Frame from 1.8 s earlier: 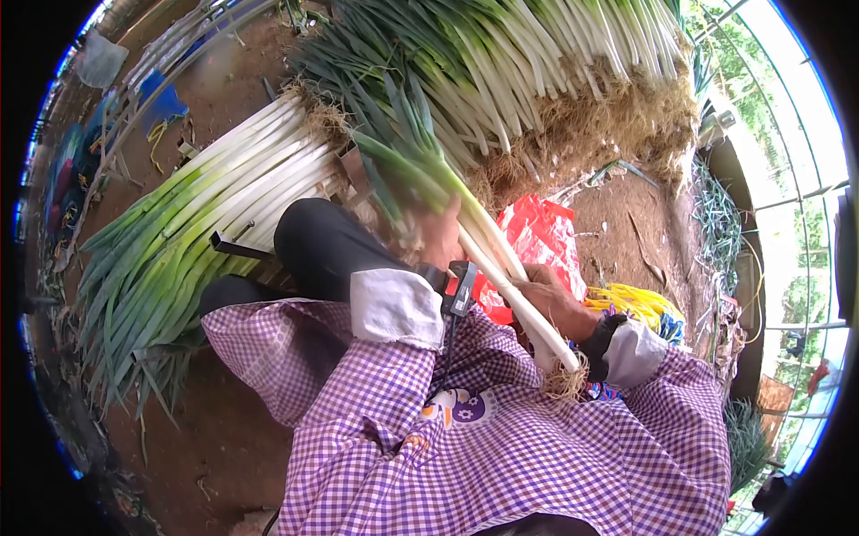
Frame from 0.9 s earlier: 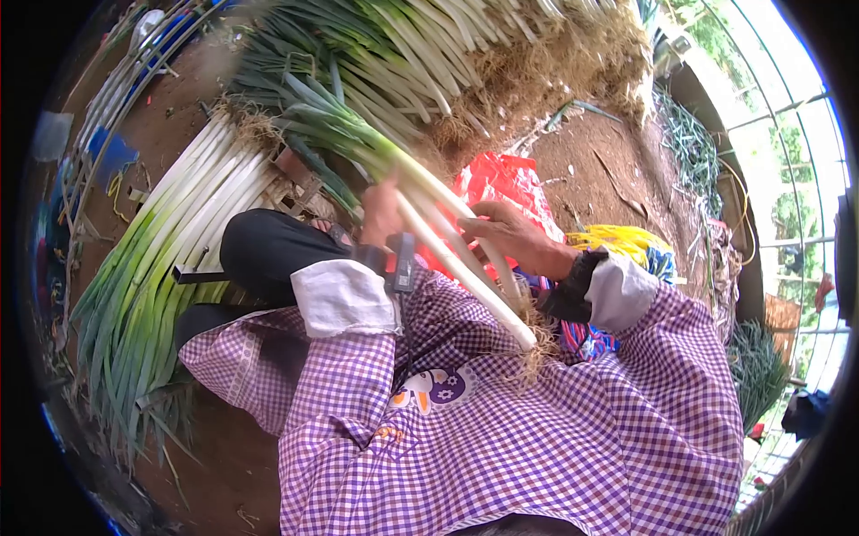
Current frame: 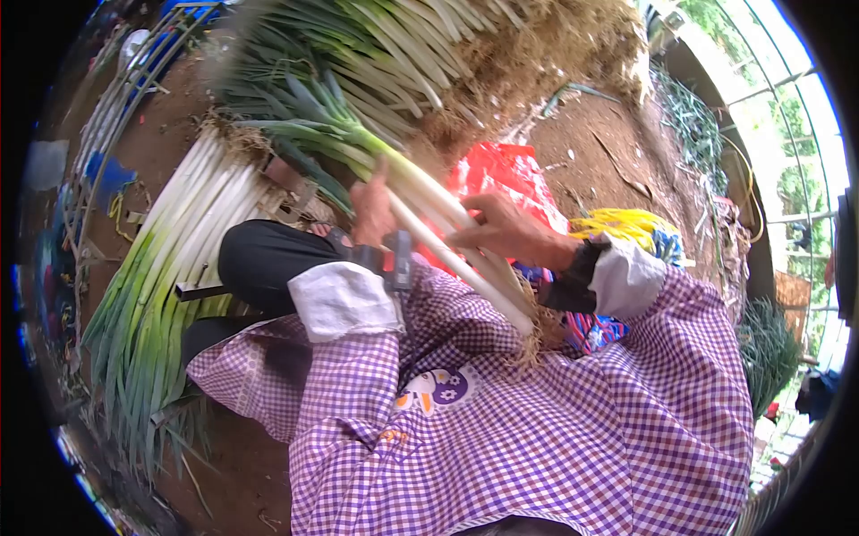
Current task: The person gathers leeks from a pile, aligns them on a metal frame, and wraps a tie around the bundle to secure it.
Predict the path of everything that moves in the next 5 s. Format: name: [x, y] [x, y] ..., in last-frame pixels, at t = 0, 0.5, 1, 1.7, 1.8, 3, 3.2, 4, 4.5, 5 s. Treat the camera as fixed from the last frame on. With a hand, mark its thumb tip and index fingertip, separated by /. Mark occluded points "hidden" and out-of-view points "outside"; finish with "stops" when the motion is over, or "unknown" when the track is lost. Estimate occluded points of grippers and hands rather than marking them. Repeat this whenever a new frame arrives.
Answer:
bunch of leeks: [389, 167] [377, 163] [373, 162] [356, 131] [336, 120] [157, 317] [154, 344] [160, 328] [164, 323] [156, 306]
left hand: [381, 155]/[392, 157] [392, 163]/[389, 160] [397, 161]/[395, 165] [279, 106]/[319, 82] [236, 98]/[276, 67] [138, 357]/[146, 344] [144, 393]/[154, 392] [148, 401]/[156, 395] [162, 398]/[166, 390] [169, 319]/[138, 302]
right hand: [451, 241]/[456, 224] [440, 268]/[438, 249] [453, 264]/[450, 259] [534, 302]/[530, 281] [524, 274]/[520, 252] [233, 220]/[225, 210] [230, 221]/[223, 210] [231, 222]/[222, 208] [232, 222]/[223, 211] [232, 224]/[226, 216]

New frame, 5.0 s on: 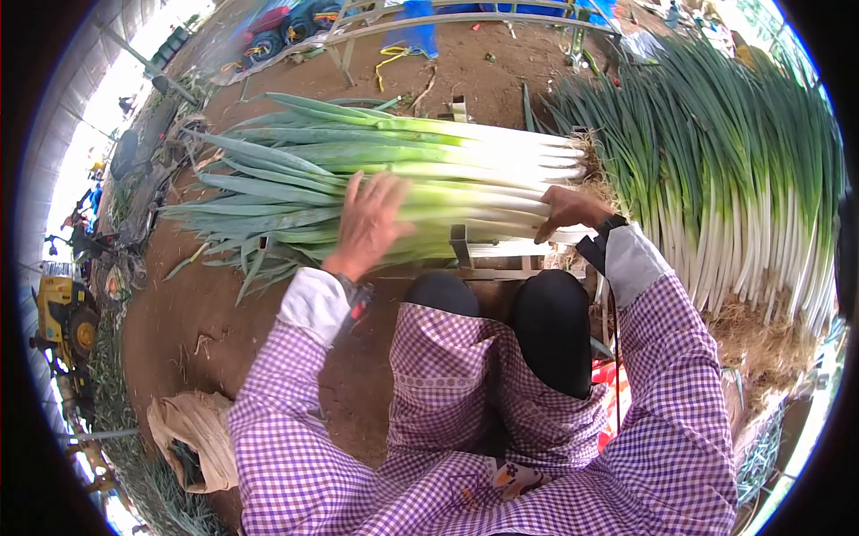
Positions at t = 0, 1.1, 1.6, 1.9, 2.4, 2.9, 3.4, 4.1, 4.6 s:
bunch of leeks: [409, 198] [409, 203] [421, 205] [434, 205] [422, 199] stops
left hand: [412, 226]/[406, 179] [409, 217]/[412, 180] [422, 216]/[412, 180] [423, 215]/[414, 181] [423, 210]/[417, 176] [428, 213]/[422, 179] [438, 221]/[418, 180] [449, 236]/[425, 184] [310, 173]/[300, 174]
right hand: [541, 243]/[536, 226] [538, 243]/[536, 227] [542, 234]/[538, 218] [538, 219]/[546, 204] [529, 209]/[540, 195] [530, 221]/[541, 189] [523, 231]/[532, 185] [504, 241]/[503, 199] [506, 240]/[506, 199]

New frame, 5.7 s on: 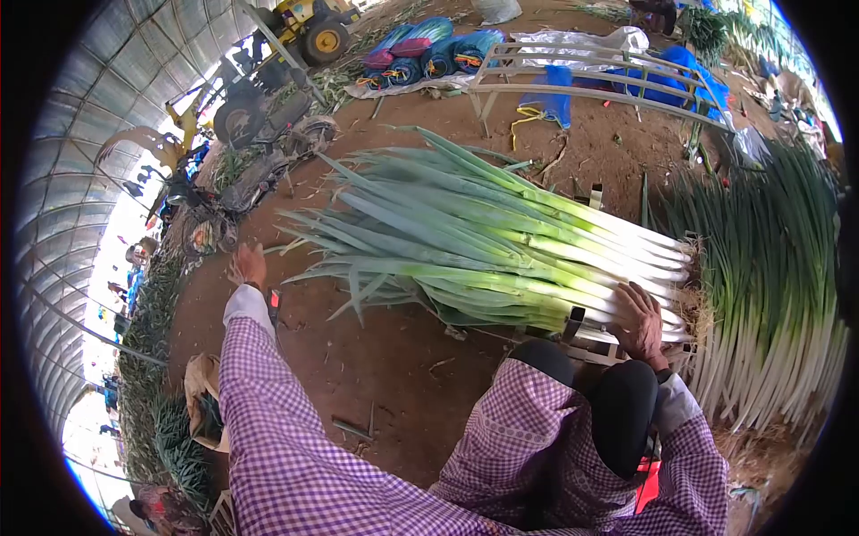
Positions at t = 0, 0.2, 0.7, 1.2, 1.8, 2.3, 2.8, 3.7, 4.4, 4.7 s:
left hand: [264, 244]/[249, 243] [306, 220]/[295, 201] [325, 204]/[324, 205] [209, 266]/[191, 255] [550, 298]/[558, 258] stops
right hand: [609, 328]/[620, 290] [610, 328]/[619, 290] [608, 328]/[619, 289] [611, 328]/[621, 287] [609, 326]/[622, 288] [604, 328]/[622, 289] [713, 354]/[726, 342] [643, 412]/[641, 412] [697, 382]/[705, 376] [696, 378]/[705, 371]

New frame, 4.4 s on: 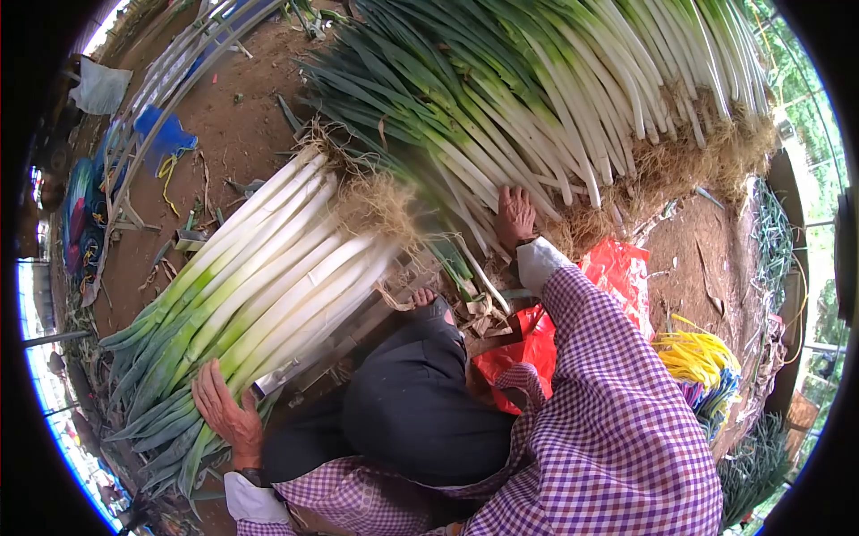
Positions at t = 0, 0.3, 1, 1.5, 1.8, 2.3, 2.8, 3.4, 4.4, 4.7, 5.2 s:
single leek: [440, 161] [440, 157] [437, 162] [428, 170] [364, 125] [180, 285] [227, 316] [237, 307] stops
single leek: hidden hidden hidden hidden hidden hidden hidden hidden [470, 133] [435, 131] [430, 116]
left hand: [249, 385]/[210, 361] [250, 384]/[209, 361] [250, 386]/[211, 362] [249, 386]/[209, 363] [250, 386]/[208, 364] [251, 390]/[209, 367] [251, 389]/[208, 367] [224, 368]/[198, 351] [218, 366]/[200, 351] stops
right hand: [502, 209]/[504, 193] [490, 218]/[495, 195] [483, 228]/[490, 220] [470, 227]/[479, 201] [464, 230]/[448, 198] [245, 291]/[224, 265] [283, 289]/[271, 275] [293, 282]/[289, 271] [514, 193]/[518, 175] [486, 231]/[475, 229] [485, 218]/[477, 204]

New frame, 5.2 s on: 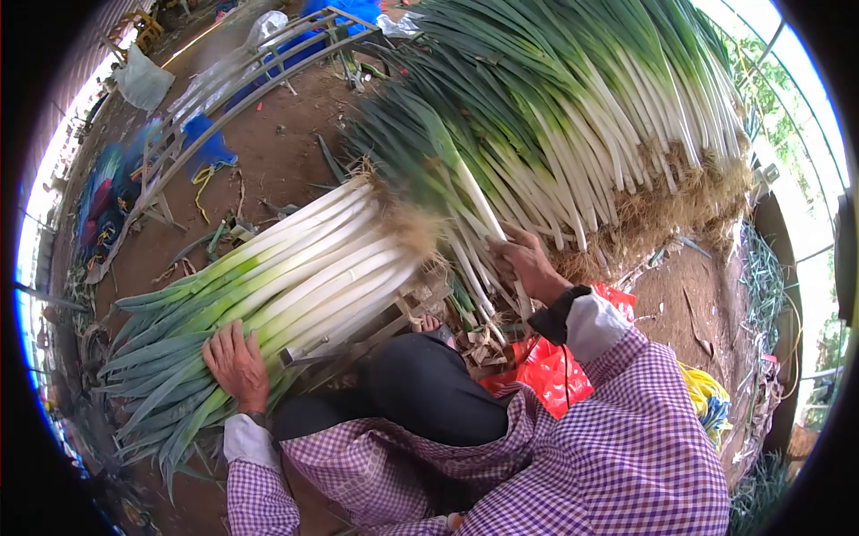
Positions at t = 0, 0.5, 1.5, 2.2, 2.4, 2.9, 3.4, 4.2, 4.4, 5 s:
single leek: [456, 163] [266, 151] [238, 302] [251, 301] [246, 303] [247, 305] [246, 305] [251, 305] [253, 307] [258, 289]
left hand: [249, 334]/[235, 321] [252, 334]/[234, 323] [251, 334]/[233, 321] [250, 335]/[234, 320] [251, 334]/[234, 319] [253, 340]/[234, 325] [184, 334]/[178, 331] [236, 330]/[225, 314] stops
right hand: [490, 240]/[485, 232] [382, 260]/[365, 220] [324, 260]/[312, 251] [316, 280]/[308, 269] [329, 265]/[320, 257] [336, 267]/[331, 256] [338, 267]/[334, 256] [337, 267]/[333, 257] [334, 266]/[329, 257] [342, 263]/[337, 246]

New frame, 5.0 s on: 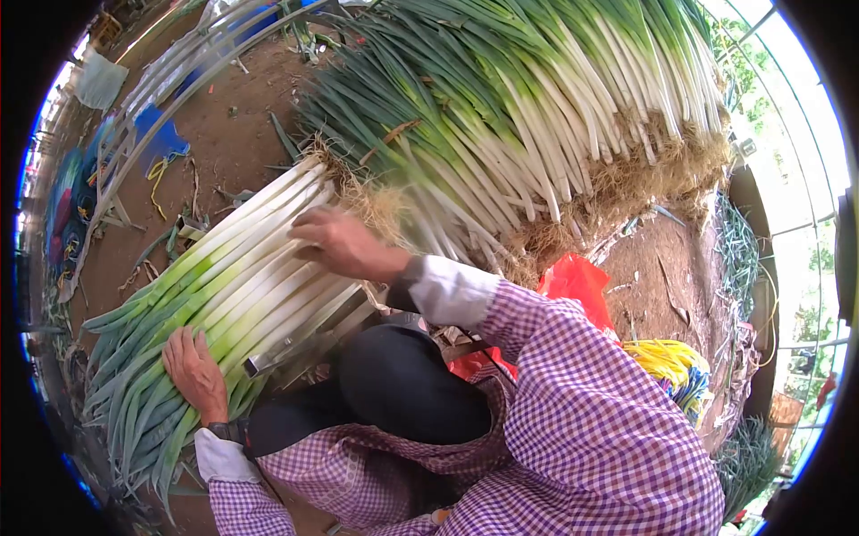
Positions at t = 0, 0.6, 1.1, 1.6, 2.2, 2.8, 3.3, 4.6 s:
single leek: hidden [445, 155] [410, 145] [261, 102] [203, 296] [196, 305] [215, 295] [211, 287]
left hand: [198, 336]/[187, 330] [196, 335]/[185, 328] [197, 335]/[185, 328] [196, 335]/[185, 330] [197, 334]/[185, 329] [194, 335]/[184, 334] [195, 324]/[172, 305] [193, 324]/[173, 310]
right hand: [297, 257]/[290, 239] [482, 199]/[492, 183] [442, 206]/[444, 184] [377, 191]/[375, 153] [270, 256]/[259, 240] [273, 255]/[264, 244] [274, 256]/[272, 249] [459, 209]/[463, 202]

